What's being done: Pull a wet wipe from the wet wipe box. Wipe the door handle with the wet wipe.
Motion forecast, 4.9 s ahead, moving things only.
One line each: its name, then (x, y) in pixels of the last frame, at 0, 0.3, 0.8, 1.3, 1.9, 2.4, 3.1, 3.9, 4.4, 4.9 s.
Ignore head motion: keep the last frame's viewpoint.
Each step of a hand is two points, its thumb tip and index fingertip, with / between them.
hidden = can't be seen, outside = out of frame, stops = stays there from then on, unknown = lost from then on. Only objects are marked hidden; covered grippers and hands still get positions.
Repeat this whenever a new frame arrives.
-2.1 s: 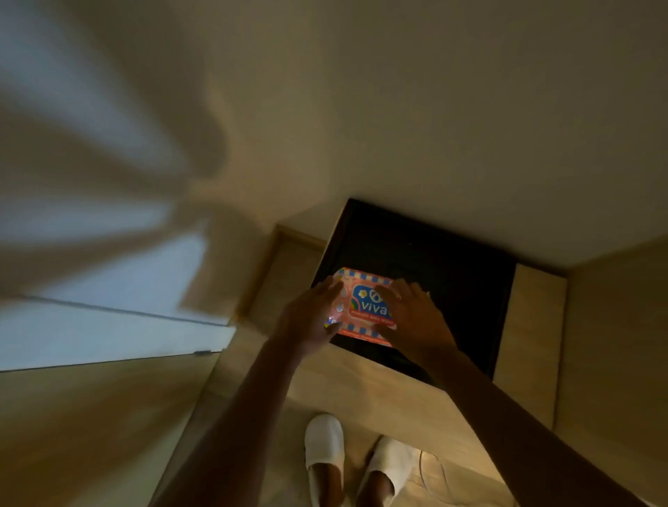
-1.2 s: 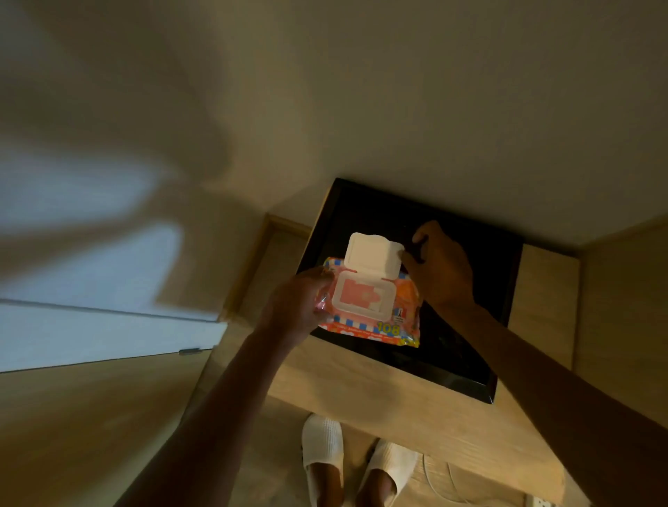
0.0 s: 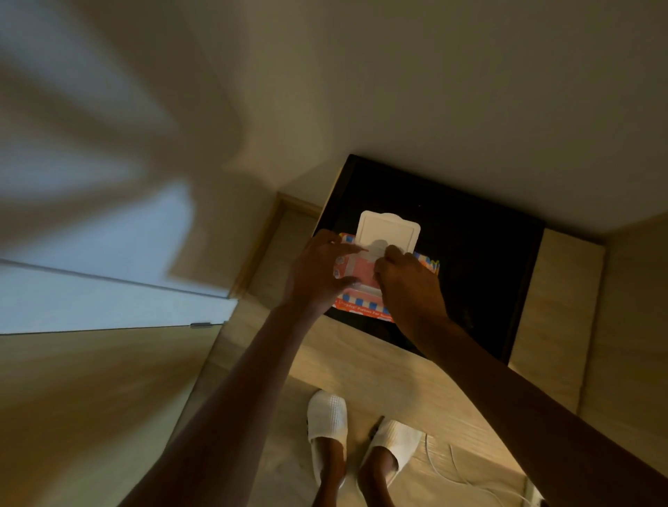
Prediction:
colorful wet wipe pack with white flip lid: (369, 280) (372, 278) (378, 279) (387, 281) (393, 290) (407, 320) (407, 320) hidden hidden hidden
white wet wipe: hidden hidden (384, 270) (412, 261) (507, 218) hidden hidden hidden hidden hidden
left hand: (362, 279)/(355, 245) (363, 280)/(356, 246) (366, 281)/(361, 245) (363, 282)/(361, 244) (386, 272)/(381, 234) unknown
right hand: (371, 298)/(377, 266) (377, 290)/(384, 270) (389, 264)/(389, 267) (437, 240)/(425, 244) (535, 140)/(522, 153) unknown

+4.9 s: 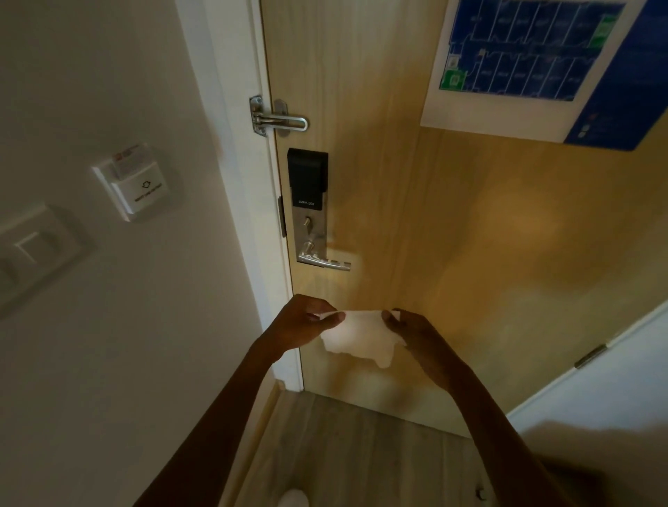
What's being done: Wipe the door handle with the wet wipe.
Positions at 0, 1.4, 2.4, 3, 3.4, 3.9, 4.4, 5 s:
white wet wipe: (361, 336) (320, 266) (332, 277) (347, 276) (357, 283) (334, 239) (334, 263) (338, 266)
left hand: (343, 314)/(342, 318) (301, 237)/(298, 246) (302, 231)/(297, 246) (301, 231)/(291, 242) (301, 233)/(294, 242) (301, 234)/(293, 242) (301, 233)/(289, 243) (301, 233)/(295, 242)
right hand: (378, 313)/(375, 320) (323, 251)/(328, 248) (333, 271)/(334, 269) (343, 264)/(349, 269) (353, 264)/(355, 274) (342, 234)/(337, 228) (333, 257)/(334, 257) (340, 263)/(340, 256)

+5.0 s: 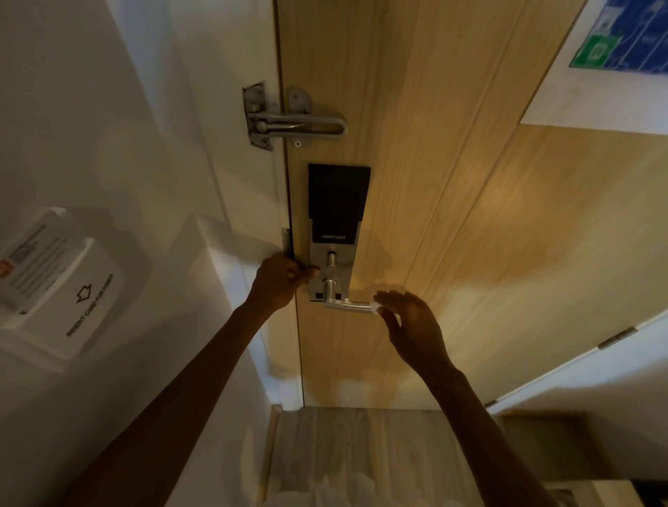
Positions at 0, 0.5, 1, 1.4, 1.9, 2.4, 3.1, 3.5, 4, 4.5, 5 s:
white wet wipe: (377, 308) (369, 308) (381, 321) (387, 324) (360, 309) (364, 310) (370, 311) (392, 311) (406, 315) (333, 299) (333, 307)
left hand: (316, 270)/(306, 280) (315, 273)/(307, 280) (316, 272)/(307, 283) (315, 271)/(305, 287) stops
right hand: (381, 306)/(375, 294) (374, 312)/(365, 305) (394, 312)/(386, 301) (394, 313)/(390, 303) (367, 308)/(360, 301) (358, 306)/(353, 306) (367, 315)/(366, 308) (387, 309)/(387, 317) (402, 300)/(400, 305) (339, 290)/(335, 284) (341, 315)/(337, 303)

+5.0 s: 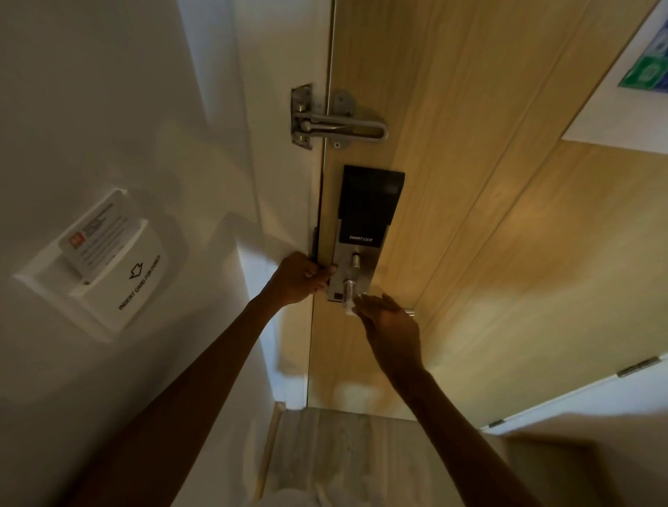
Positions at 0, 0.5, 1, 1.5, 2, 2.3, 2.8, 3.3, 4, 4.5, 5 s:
white wet wipe: (352, 306) (379, 312) (412, 318) (377, 299) (386, 303) (414, 342) (338, 319) (379, 323) (416, 316) (362, 303) (372, 291)
right hand: (360, 316)/(356, 303) (389, 317)/(382, 303) (419, 314)/(405, 306) (383, 288)/(382, 279) (403, 321)/(390, 298) (421, 339)/(415, 329) (342, 321)/(336, 314) (380, 322)/(374, 316) (420, 321)/(423, 304) (367, 305)/(356, 294) (373, 287)/(367, 282)

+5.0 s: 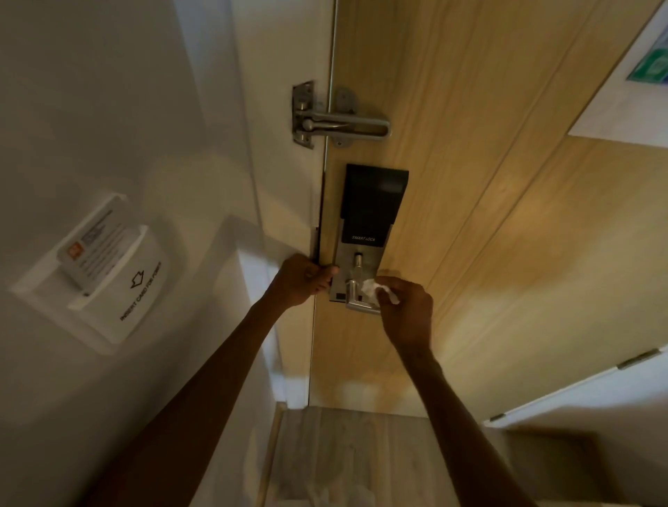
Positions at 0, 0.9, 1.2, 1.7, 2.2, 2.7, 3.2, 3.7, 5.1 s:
white wet wipe: (375, 291) (350, 293) (357, 295) (370, 299) (381, 303) (384, 308) (406, 325) (348, 319) (418, 322)
left hand: (333, 273)/(327, 284) (330, 271)/(329, 284) (321, 271)/(314, 277) (323, 259)/(322, 277) (326, 265)/(324, 280) (331, 266)/(330, 284) (331, 265)/(329, 285) (332, 257)/(334, 254) (332, 255)/(331, 255)
right hand: (376, 287)/(370, 282) (353, 304)/(347, 292) (350, 309)/(341, 294) (351, 310)/(340, 295) (390, 321)/(385, 300) (381, 298)/(374, 297) (407, 323)/(401, 309) (351, 314)/(348, 305) (421, 320)/(418, 306)

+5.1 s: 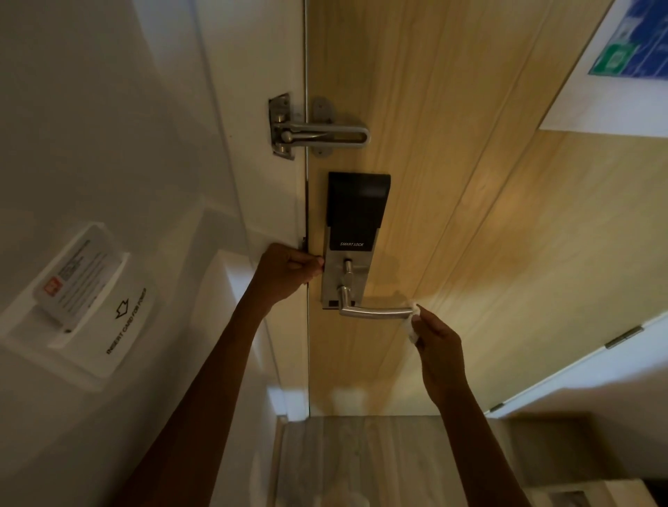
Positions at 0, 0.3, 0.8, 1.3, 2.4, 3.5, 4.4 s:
white wet wipe: (413, 323) (407, 301) (379, 300) (356, 299) (380, 276) (420, 323) (373, 332)
left hand: (322, 264)/(321, 264) (320, 263)/(321, 262) (322, 263)/(323, 264) (322, 264)/(321, 264) (323, 265)/(326, 266) (324, 275)/(321, 265) (319, 278)/(325, 269)
right hand: (416, 320)/(412, 306) (411, 298)/(410, 289) (365, 293)/(379, 290) (352, 289)/(377, 285) (392, 272)/(398, 263) (421, 315)/(422, 306) (381, 329)/(373, 323)

